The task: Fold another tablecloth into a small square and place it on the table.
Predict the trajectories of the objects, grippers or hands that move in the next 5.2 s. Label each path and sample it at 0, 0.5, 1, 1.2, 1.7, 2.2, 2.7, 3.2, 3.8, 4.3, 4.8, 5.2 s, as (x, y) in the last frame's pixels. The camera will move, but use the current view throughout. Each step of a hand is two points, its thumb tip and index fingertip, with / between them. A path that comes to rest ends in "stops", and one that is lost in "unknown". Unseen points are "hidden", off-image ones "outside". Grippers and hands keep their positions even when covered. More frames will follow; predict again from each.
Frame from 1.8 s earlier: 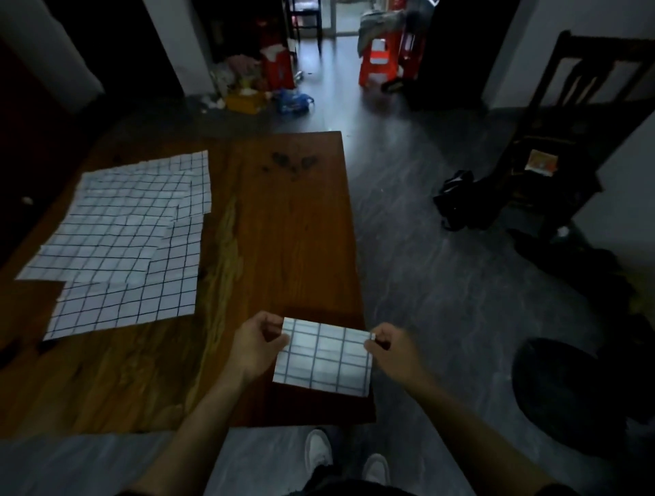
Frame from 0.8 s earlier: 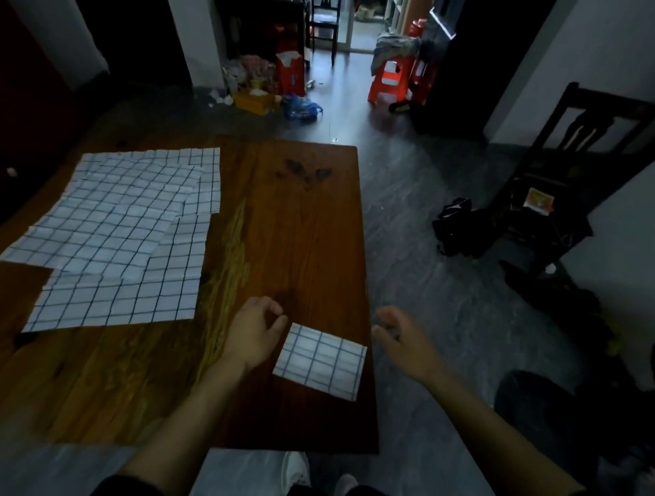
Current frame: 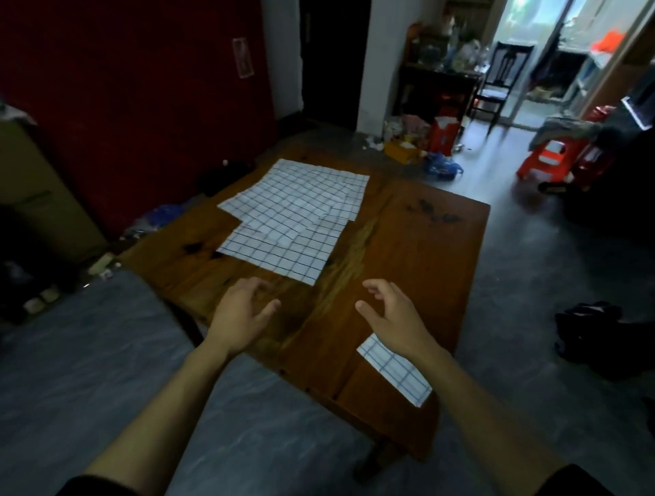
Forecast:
left hand: (278, 303)/(272, 289) (73, 310)/(73, 302) (21, 298)/(21, 295) (29, 254)/(24, 246) (39, 205)/(43, 196) (2, 167)/(11, 165) (47, 131)/(60, 134) (149, 135)/(159, 139) (192, 152)/(201, 154) (221, 183)/(232, 185) (225, 204)/(241, 205) (233, 190)/(235, 188)
right hand: (359, 301)/(362, 281) (152, 298)/(168, 278) (97, 271)/(108, 257) (105, 241)/(113, 229) (101, 201)/(111, 195) (59, 164)/(82, 165) (97, 137)/(117, 139) (173, 153)/(188, 155) (190, 175)/(205, 178) (224, 198)/(235, 203) (236, 202)/(250, 206) (235, 198)/(252, 199)

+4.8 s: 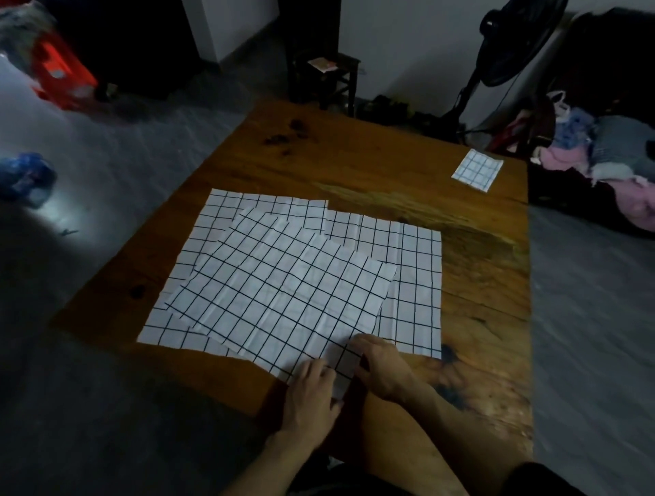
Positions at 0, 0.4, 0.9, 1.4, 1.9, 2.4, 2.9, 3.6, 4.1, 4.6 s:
white checked tablecloth: (283, 292) (284, 291) (266, 298) (236, 319) (221, 342) (224, 309) (243, 314) (237, 312) stops
left hand: (345, 396)/(335, 365) (331, 375)/(329, 371) (250, 382)/(251, 381) (171, 410)/(167, 412) (104, 416)/(94, 421) (109, 294)/(105, 292) (138, 294)/(132, 273) (178, 374)/(183, 354) (184, 359)/(190, 343) (176, 363)/(180, 342)
right hand: (350, 363)/(346, 338) (340, 372)/(335, 337) (350, 344)/(343, 335) (300, 355)/(298, 355) (302, 378)/(297, 373) (278, 279)/(276, 274) (286, 292)/(301, 279) (287, 353)/(312, 326) (300, 360)/(313, 332) (306, 340)/(312, 321)

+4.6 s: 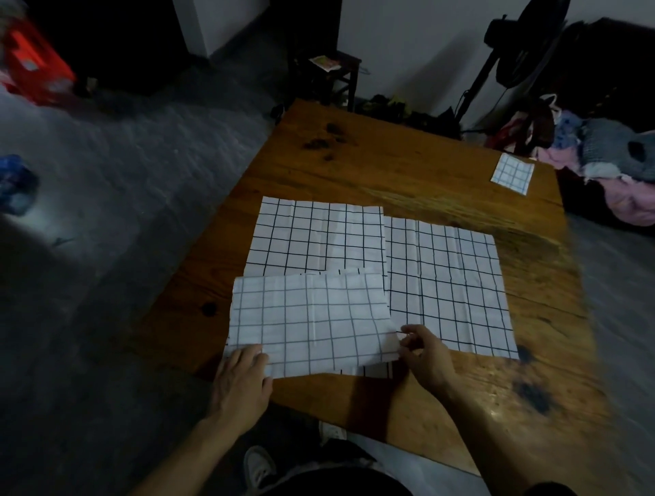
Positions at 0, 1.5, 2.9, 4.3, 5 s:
white checked tablecloth: (312, 324) (305, 321) (312, 316) (381, 361) (401, 326)
left hand: (272, 381)/(270, 359) (257, 397)/(267, 372) (322, 383)/(319, 381) (325, 396)/(329, 380) (360, 343)/(349, 301)
right hand: (401, 349)/(402, 330) (374, 362)/(371, 354) (318, 385)/(317, 373) (415, 410)/(409, 399) (438, 361)/(431, 362)

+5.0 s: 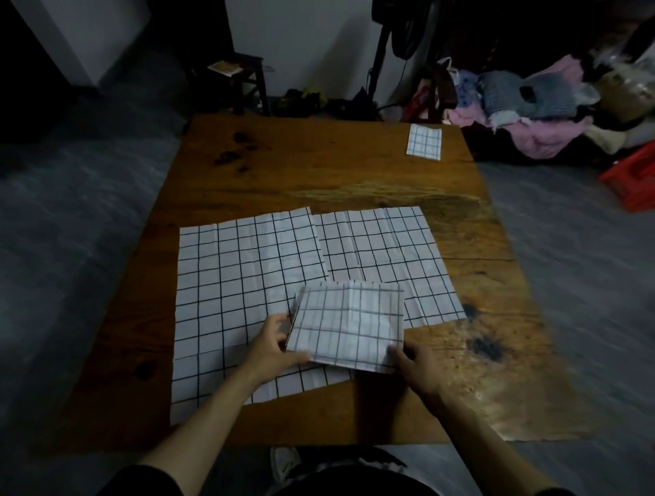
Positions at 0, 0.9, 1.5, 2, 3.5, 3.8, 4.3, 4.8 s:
white checked tablecloth: (348, 325) (340, 333) (341, 332) (344, 335) (341, 304) (336, 299) (319, 309) (348, 308)
left hand: (310, 357)/(291, 317) (292, 363)/(282, 336) (330, 375)/(344, 360) (304, 392)/(314, 368) (310, 308)/(305, 293) (298, 291)/(296, 282) (274, 295)/(264, 285) (270, 277)/(276, 272)
right hand: (392, 348)/(385, 351) (386, 371)/(393, 352) (363, 361)/(365, 356) (381, 375)/(381, 365) (371, 300)/(375, 309) (370, 300)/(365, 288) (369, 289)/(369, 285) (381, 278)/(378, 277)

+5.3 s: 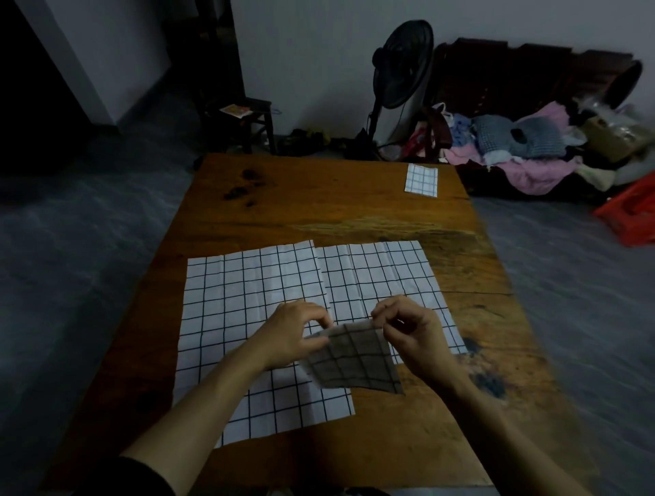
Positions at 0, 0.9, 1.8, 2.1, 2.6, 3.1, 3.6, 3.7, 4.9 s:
white checked tablecloth: (353, 357) (319, 361) (303, 377) (304, 379) (295, 357) (243, 388) (27, 473) outside outside
left hand: (332, 336)/(334, 331) (308, 337)/(290, 343) (268, 385)/(267, 380) (267, 379)/(264, 382) (249, 345)/(239, 359) (192, 402)/(193, 400) outside outside outside
right hand: (381, 325)/(376, 325) (329, 336)/(332, 339) (336, 367)/(336, 370) (337, 371)/(337, 372) (340, 349)/(337, 339) (285, 359)/(299, 372) (90, 421)/(97, 402) (11, 443)/(20, 432) (19, 238)/(11, 237)

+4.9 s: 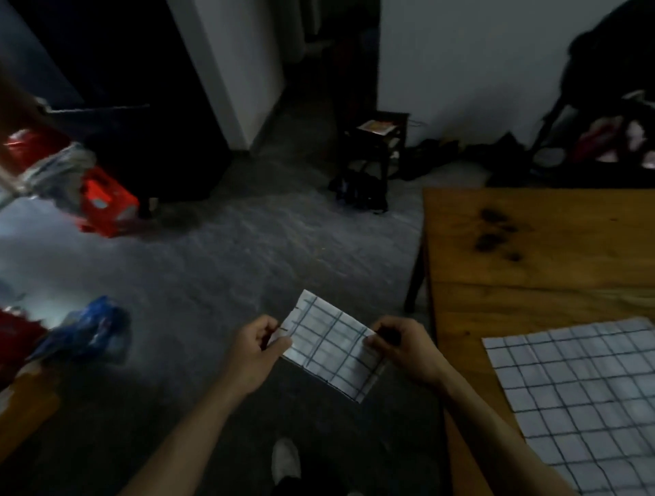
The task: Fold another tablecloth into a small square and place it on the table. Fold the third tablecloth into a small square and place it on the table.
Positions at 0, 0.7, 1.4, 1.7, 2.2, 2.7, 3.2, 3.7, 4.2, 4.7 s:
white checked tablecloth: (330, 345) (365, 178) (389, 112) (413, 107) (457, 99) (557, 101) (639, 114) outside outside outside
left hand: (290, 341)/(286, 339) (348, 169)/(346, 170) (382, 102)/(385, 104) (405, 105)/(397, 108) (458, 91)/(449, 93) (559, 96)/(550, 96) (632, 113)/(628, 108) outside outside outside
right hand: (369, 339)/(365, 340) (388, 181)/(386, 186) (400, 107)/(398, 109) (427, 101)/(423, 106) (467, 102)/(469, 103) (566, 108)/(561, 114) (643, 128)/(637, 130) outside outside outside

